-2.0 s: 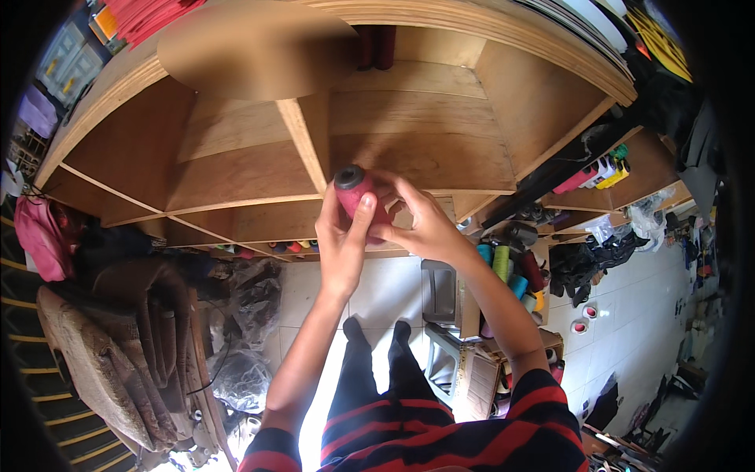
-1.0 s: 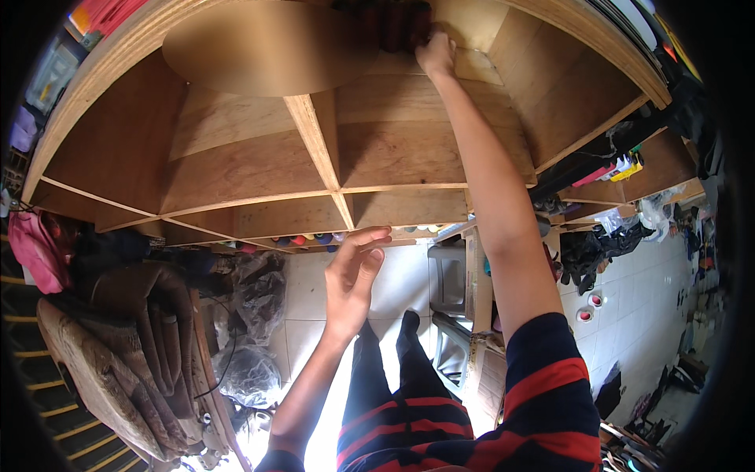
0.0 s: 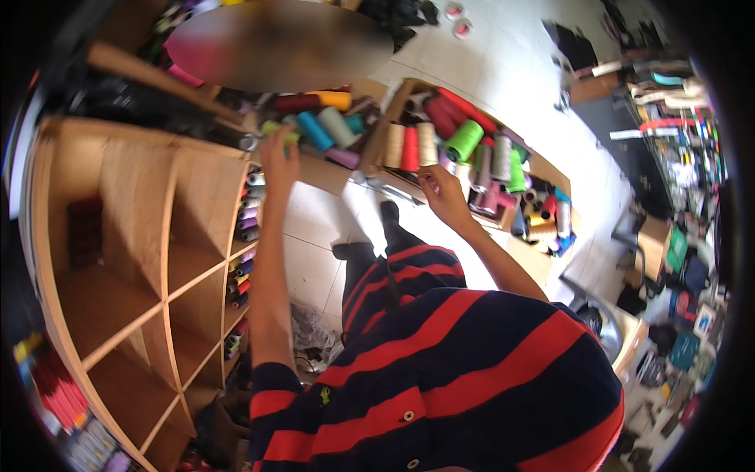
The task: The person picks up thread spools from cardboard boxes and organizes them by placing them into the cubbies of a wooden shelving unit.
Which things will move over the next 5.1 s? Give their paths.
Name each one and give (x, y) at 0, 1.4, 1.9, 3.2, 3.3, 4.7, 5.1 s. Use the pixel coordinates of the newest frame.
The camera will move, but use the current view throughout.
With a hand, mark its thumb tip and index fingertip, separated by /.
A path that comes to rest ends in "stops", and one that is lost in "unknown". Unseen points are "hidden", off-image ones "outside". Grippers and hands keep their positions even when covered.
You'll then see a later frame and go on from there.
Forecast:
maroon thread spool: (441, 118) (439, 113) (404, 129) (99, 164) (100, 151) hidden (88, 193)
maroon thread spool: (297, 103) (319, 163) (293, 195) (190, 300) (189, 294) (160, 253) (108, 174)
left hand: (295, 143)/(292, 124) (285, 157)/(301, 142) (256, 187)/(274, 162) (171, 309)/(179, 275) (170, 306)/(178, 272) (152, 264)/(150, 249) (162, 252)/(156, 245)
right hand: (423, 181)/(421, 175) (432, 125)/(443, 108) (421, 105)/(402, 102) (98, 169)/(86, 160) (97, 162)/(87, 156) (175, 256)/(161, 230) (110, 180)/(104, 161)

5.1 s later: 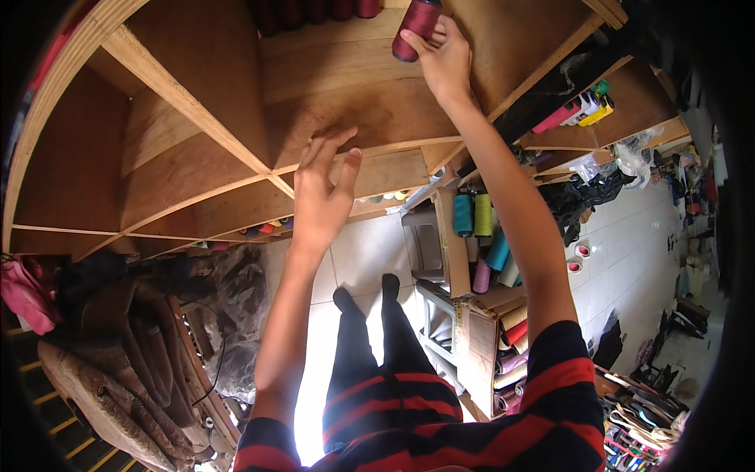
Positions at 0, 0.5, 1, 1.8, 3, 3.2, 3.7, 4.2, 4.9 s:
maroon thread spool: (416, 29) (399, 2) outside outside outside stops
left hand: (354, 152)/(351, 135) (353, 163)/(349, 143) (361, 172)/(352, 146) (361, 174)/(357, 149) (358, 171)/(357, 149) (361, 172)/(360, 150) (362, 172)/(360, 152) (359, 170)/(358, 150) (402, 226)/(396, 211)
right hand: (402, 32)/(419, 17) (396, 3)/outside outside (390, 10)/outside (340, 41)/(336, 33) (329, 34)/(321, 21) (342, 47)/(345, 40) (383, 100)/(392, 96) (511, 372)/(508, 368)

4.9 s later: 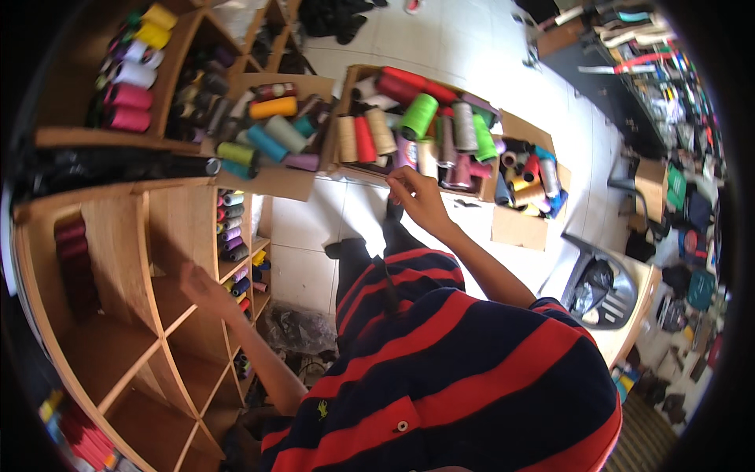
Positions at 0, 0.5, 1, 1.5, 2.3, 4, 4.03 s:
maroon thread spool: (479, 170) (479, 170) (472, 171) (490, 182) (502, 186) (384, 85) (371, 89)
maroon thread spool: (460, 172) (460, 172) (460, 172) (460, 172) hidden (262, 261) (259, 265)
left hand: (199, 264)/(194, 260) (375, 168)/(379, 163) (479, 168)/(490, 136) (469, 169)/(478, 140) (469, 175)/(474, 144) (259, 272)/(255, 250) (255, 274)/(251, 252)
right hand: (393, 182)/(390, 181) (472, 187)/(471, 181) (465, 181)/(479, 167) (497, 188)/(502, 181) (514, 163)/(487, 163) (376, 88)/(385, 71) (366, 91)/(375, 74)

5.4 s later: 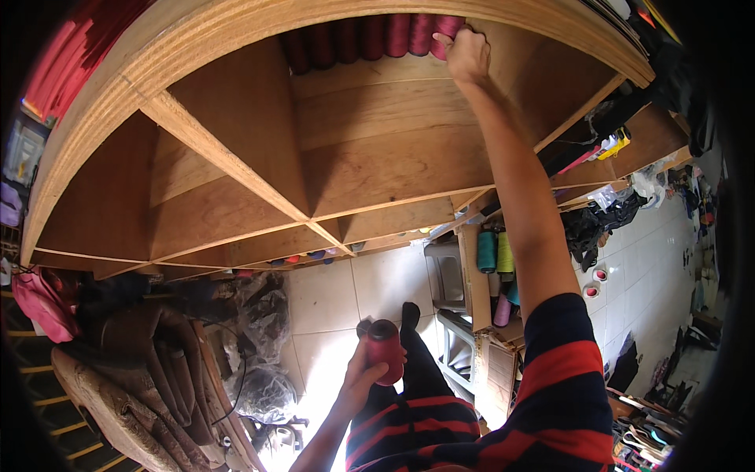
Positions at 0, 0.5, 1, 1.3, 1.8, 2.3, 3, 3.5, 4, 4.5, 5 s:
maroon thread spool: (398, 35) (398, 35) (398, 35) (398, 35) (399, 34) (405, 41) (370, 71) (356, 77) (348, 81) (372, 64) (365, 57)
maroon thread spool: (421, 34) (421, 34) (421, 34) (421, 34) (421, 34) (421, 34) (421, 34) (421, 34) (421, 34) (403, 45) (404, 44)
maroon thread spool: (383, 352) (377, 328) (385, 124) (415, 78) (436, 39) (448, 54) (424, 45) (419, 45) (419, 46) hidden hidden
left hand: (383, 367)/(389, 336) (376, 343)/(380, 309) (396, 137)/(378, 111) (433, 91)/(411, 69) (399, 52)/(403, 35) (416, 40)/(412, 10) (377, 70)/(363, 57) (364, 74)/(349, 59) (353, 70)/(339, 55) (373, 36)/(346, 21) (362, 41)/(336, 26)
right hand: (432, 35)/(455, 40) (442, 57)/(446, 55) (421, 82)/(412, 89) (419, 114)/(428, 87) (427, 60)/(447, 52) (436, 75)/(457, 67) (414, 56)/(434, 47) (415, 51)/(424, 57) (417, 63)/(415, 59) (411, 16)/(409, 14) (409, 20)/(408, 17)

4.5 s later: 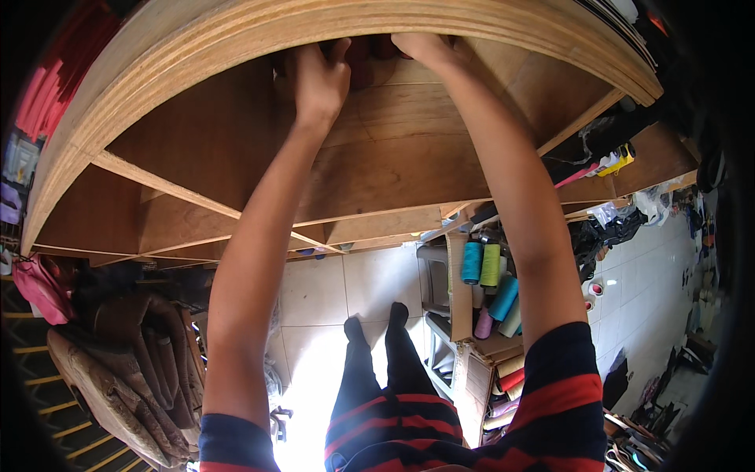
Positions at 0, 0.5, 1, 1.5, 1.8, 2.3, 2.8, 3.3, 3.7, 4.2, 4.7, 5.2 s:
maroon thread spool: (355, 66) (352, 58) (325, 65) hidden hidden hidden hidden hidden hidden hidden hidden hidden
maroon thread spool: (385, 47) (390, 47) (382, 46) (397, 50) (406, 52) (414, 61) (384, 71) (372, 57) hidden hidden hidden hidden
plum thread spool with blue label: hidden hidden hidden hidden hidden hidden hidden (337, 50) (336, 137) (332, 173) (336, 193) (341, 202)
left hand: (352, 38)/(326, 22) (344, 42)/(319, 27) (321, 50)/(308, 36) (338, 49)/(317, 35) (358, 38)/(341, 16) (353, 34)/(340, 13) (332, 46)/(311, 26) (339, 63)/(320, 35) (350, 147)/(320, 120) (352, 182)/(313, 156) (360, 201)/(319, 173) (367, 214)/(320, 183)
right hand: (400, 16)/(399, 13) (398, 19)/(398, 16) (379, 22)/(379, 19) (382, 24)/(380, 21) (411, 31)/(410, 27) (413, 48)/(420, 30) (395, 55)/(399, 35) (389, 45)/(396, 26) (343, 29)/(348, 12) (328, 27)/(330, 10) (339, 28)/(339, 11) (324, 32)/(322, 15)

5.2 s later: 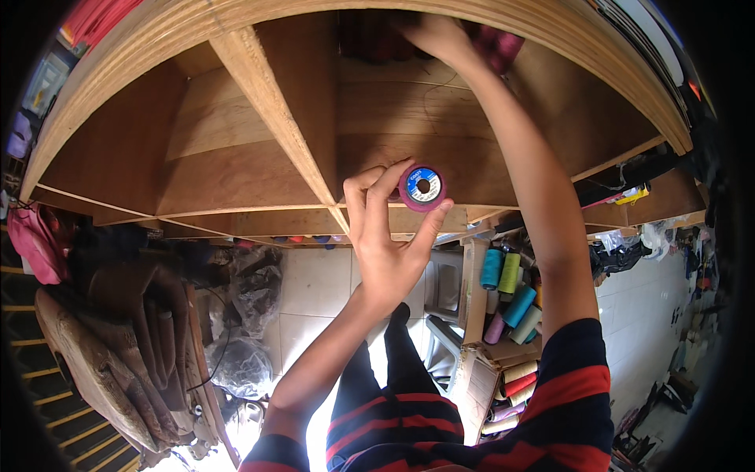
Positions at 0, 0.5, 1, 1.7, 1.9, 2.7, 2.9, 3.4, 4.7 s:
plum thread spool with blue label: (422, 188) (430, 176) (415, 177) (401, 184) (406, 180) (377, 236) (244, 266) (198, 240) (535, 221)
left hand: (442, 204)/(409, 164) (450, 192)/(416, 149) (442, 193)/(403, 152) (429, 202)/(390, 158) (431, 196)/(391, 154) (322, 252)/(365, 133) (183, 305)/(178, 179) (135, 215)/(134, 143) (479, 132)/(466, 115)
right hand: (399, 23)/(398, 6) (412, 22)/(409, 5) (399, 24)/(393, 8) (395, 21)/(385, 5) (402, 20)/(392, 4) (409, 27)/(398, 9) (401, 27)/(389, 10) (402, 28)/(388, 10) (535, 234)/(528, 195)

